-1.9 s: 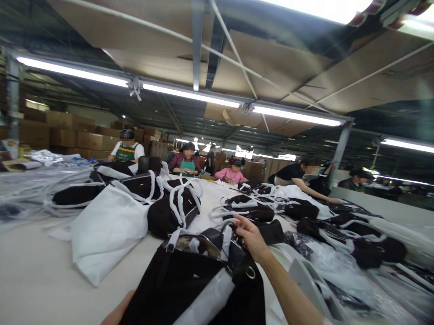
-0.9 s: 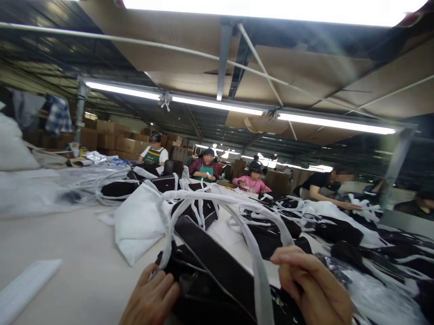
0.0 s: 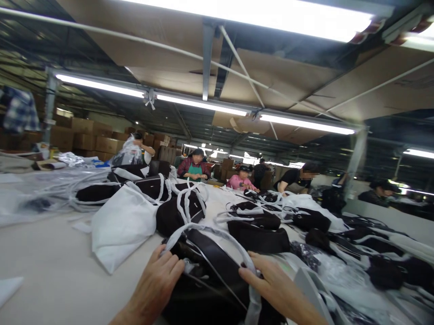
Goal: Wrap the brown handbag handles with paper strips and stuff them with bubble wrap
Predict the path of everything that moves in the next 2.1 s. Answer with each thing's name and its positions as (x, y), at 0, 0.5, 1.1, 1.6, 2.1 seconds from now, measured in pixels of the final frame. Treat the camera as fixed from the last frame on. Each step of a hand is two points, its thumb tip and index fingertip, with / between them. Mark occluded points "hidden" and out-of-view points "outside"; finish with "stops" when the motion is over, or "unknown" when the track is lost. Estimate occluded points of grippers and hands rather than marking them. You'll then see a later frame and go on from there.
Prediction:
dark brown handbag with wrapped handles: (210, 284) (205, 285) (204, 286) (204, 294) (207, 291)
left hand: (180, 265)/(185, 271) (177, 265)/(189, 257) (165, 269)/(178, 249) unknown
right hand: (244, 270)/(241, 264) (249, 309)/(233, 296) (236, 265)/(234, 231) (276, 238)/(264, 237) (292, 268)/(278, 268)

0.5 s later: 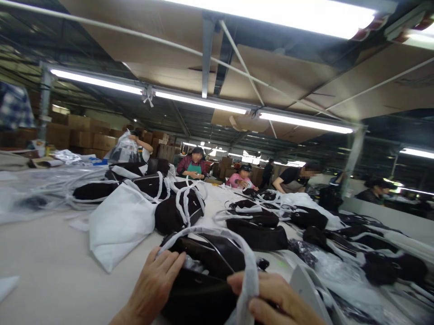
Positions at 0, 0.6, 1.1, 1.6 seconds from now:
dark brown handbag with wrapped handles: (203, 284) (203, 285) (202, 293) (206, 291)
left hand: (175, 265)/(187, 256) (164, 269)/(176, 248) unknown
right hand: (249, 309)/(232, 296) (235, 263)/(233, 230) (275, 237)/(263, 235) (291, 266)/(277, 266)

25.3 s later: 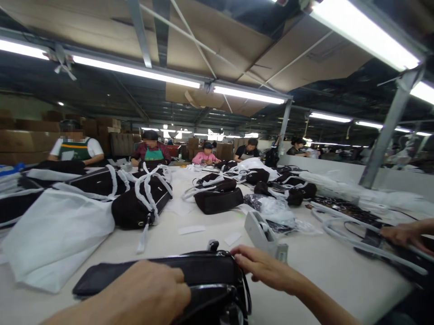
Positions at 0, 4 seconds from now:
dark brown handbag with wrapped handles: (193, 289) (130, 296)
left hand: (170, 314)/outside (121, 243)/(140, 268)
right hand: (233, 260)/(234, 266) (208, 254)/(202, 253)

